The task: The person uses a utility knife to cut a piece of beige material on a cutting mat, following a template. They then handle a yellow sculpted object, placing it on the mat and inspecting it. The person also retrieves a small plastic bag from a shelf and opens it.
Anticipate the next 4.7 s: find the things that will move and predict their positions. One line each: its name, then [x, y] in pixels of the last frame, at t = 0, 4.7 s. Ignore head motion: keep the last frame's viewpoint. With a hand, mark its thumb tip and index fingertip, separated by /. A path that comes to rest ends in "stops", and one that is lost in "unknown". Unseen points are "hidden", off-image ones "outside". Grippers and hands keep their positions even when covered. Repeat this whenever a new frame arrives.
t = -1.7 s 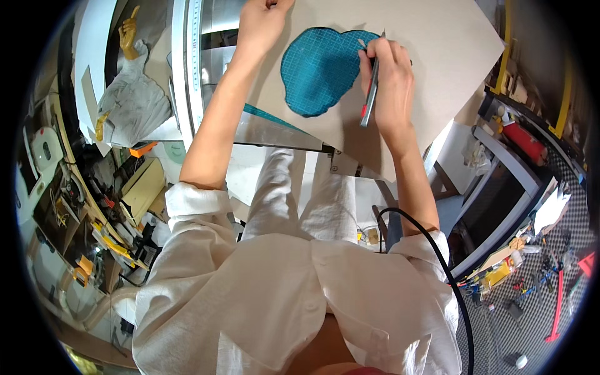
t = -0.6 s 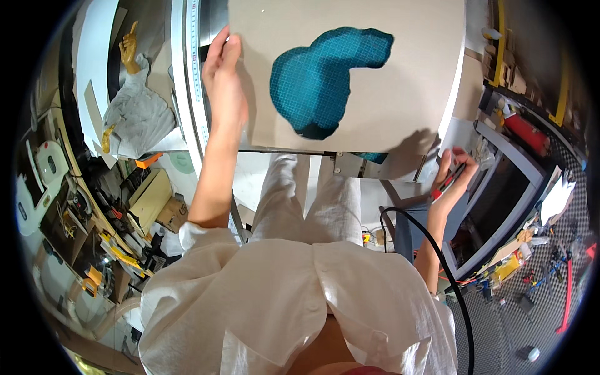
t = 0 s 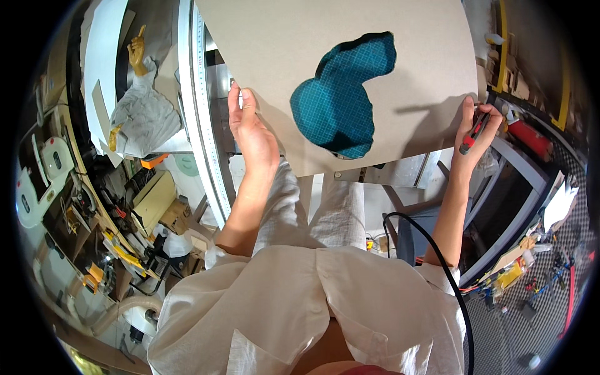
beige cardboard sheet with cutout: [342, 75] [382, 78]
red and silver utility knife: [475, 130] [466, 163]
left hand: [246, 92]/[242, 82] outside
right hand: [468, 98]/[480, 109] [462, 137]/[467, 133]

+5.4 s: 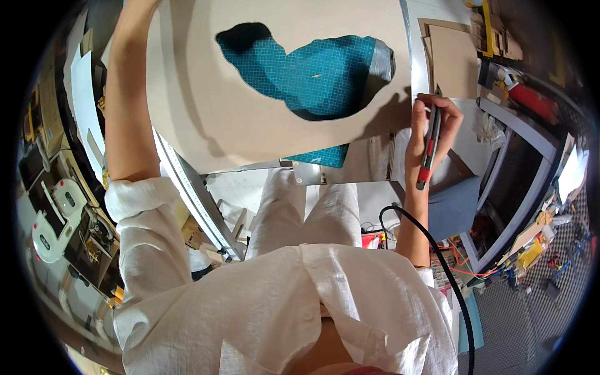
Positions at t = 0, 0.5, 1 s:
beige cardboard sheet with cutout: [277, 66] [266, 54] [265, 67]
red and silver utility knife: [431, 141] [407, 124] [392, 93]
right hand: [416, 103]/[432, 98] [414, 99]/[399, 87] [388, 76]/[377, 73]

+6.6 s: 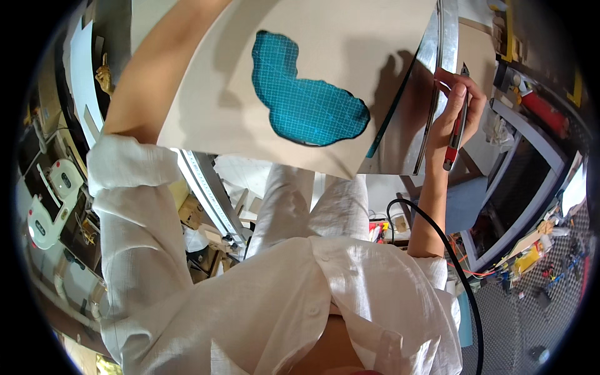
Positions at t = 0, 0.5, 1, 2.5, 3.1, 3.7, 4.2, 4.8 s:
beige cardboard sheet with cutout: [291, 70] [287, 73] [283, 76] [318, 75] [315, 71] [322, 54] [324, 54] [322, 63]
red and silver utility knife: [458, 122] [462, 152] [464, 181] [455, 50] [451, 7] [432, 6] [430, 28] [419, 41]
right hand: [462, 86]/[457, 78] [354, 137]/[347, 112] [460, 137]/[445, 105] [437, 20]/[450, 19] outside outside [412, 14]/[404, 3] [415, 14]/[406, 8]

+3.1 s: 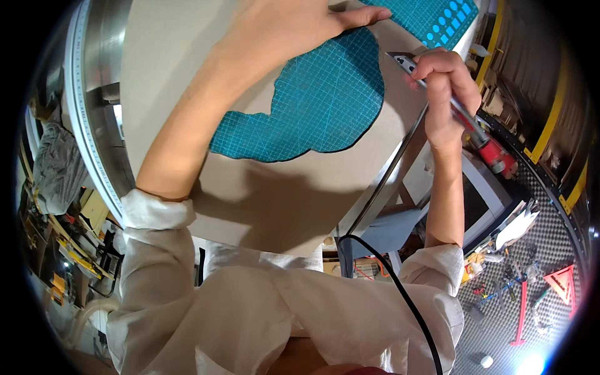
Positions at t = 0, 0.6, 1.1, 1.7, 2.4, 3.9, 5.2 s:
beige cardboard sheet with cutout: [262, 145] [275, 131] [277, 131] [273, 141] [272, 142] [269, 143] [230, 145]
red and silver utility knife: [457, 109] [434, 98] [417, 123] [398, 137] [436, 119] [395, 155] [408, 80]
left hand: [373, 8]/outside [365, 7]/outside [370, 7]/outside [368, 4]/outside [371, 6]/outside [377, 11]/outside [205, 237]/[204, 229]
right hand: [425, 66]/[418, 63] [412, 73]/[407, 67] [402, 93]/[400, 79] [407, 99]/[400, 88] [429, 97]/[417, 94] [400, 128]/[399, 115] [410, 85]/[423, 78]

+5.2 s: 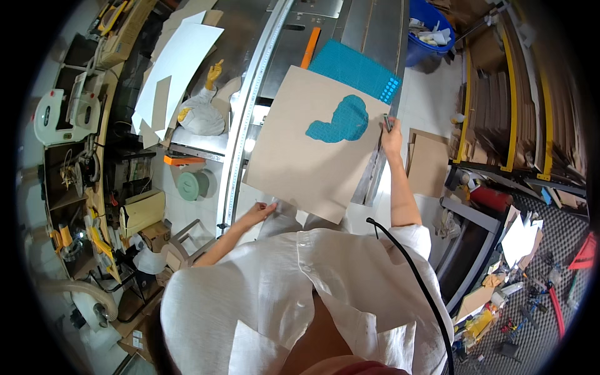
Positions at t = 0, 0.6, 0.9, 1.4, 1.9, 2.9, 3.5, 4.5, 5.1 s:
beige cardboard sheet with cutout: [314, 142] [238, 147] [181, 159] [265, 134] [353, 104] [354, 110] [357, 116] [357, 112] [358, 111]
red and silver utility knife: [387, 123] [382, 119] [334, 197] [392, 143] [411, 180] [366, 180] [362, 183] [378, 179] [384, 175]
white sculpture with yellow hand: [203, 112] [203, 112] [203, 112] [203, 112] [203, 112] [205, 108] [280, 103] [325, 119] [325, 120]
left hand: [275, 201]/[271, 206] [179, 203]/[186, 190] [131, 246]/[131, 230] [168, 123]/[173, 115] [249, 18]/[252, 10] [201, 112]/[197, 113] [265, 108]/[259, 99] [322, 134]/[309, 105] [325, 137]/[311, 107]
right hand: [388, 124]/[394, 121] [389, 126]/[387, 107] [344, 192]/[328, 184] [386, 139]/[374, 142] [406, 171]/[400, 178] [362, 178]/[357, 186] [357, 181]/[350, 192] [371, 178]/[370, 184] [376, 174]/[384, 181]

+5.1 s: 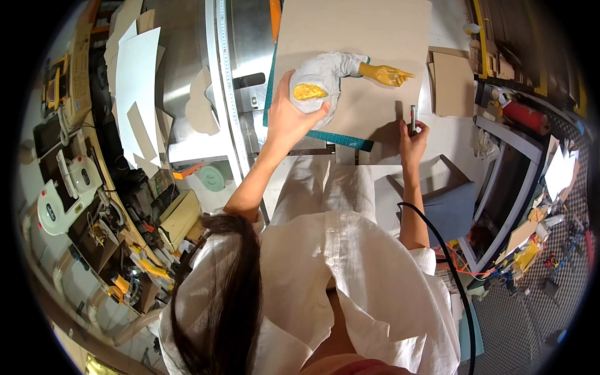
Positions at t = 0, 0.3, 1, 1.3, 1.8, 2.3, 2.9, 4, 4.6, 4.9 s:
red and silver utility knife: [412, 120] [419, 117] [429, 121] [426, 121] [428, 117] [428, 117] [430, 113] stops
left hand: [329, 107]/[295, 73] [275, 85]/[257, 75] [272, 85]/[270, 77] [271, 83]/[267, 76] [280, 89]/[270, 79] [273, 78]/[272, 79] [270, 77]/[272, 70] [277, 60]/[277, 56] stops
right hand: [403, 121]/[415, 125] [408, 119]/[415, 125] [417, 117]/[416, 125] [415, 118]/[417, 120] [416, 118]/[417, 114] [417, 118]/[418, 114] [419, 115]/[419, 109] [421, 117]/[422, 110] stops

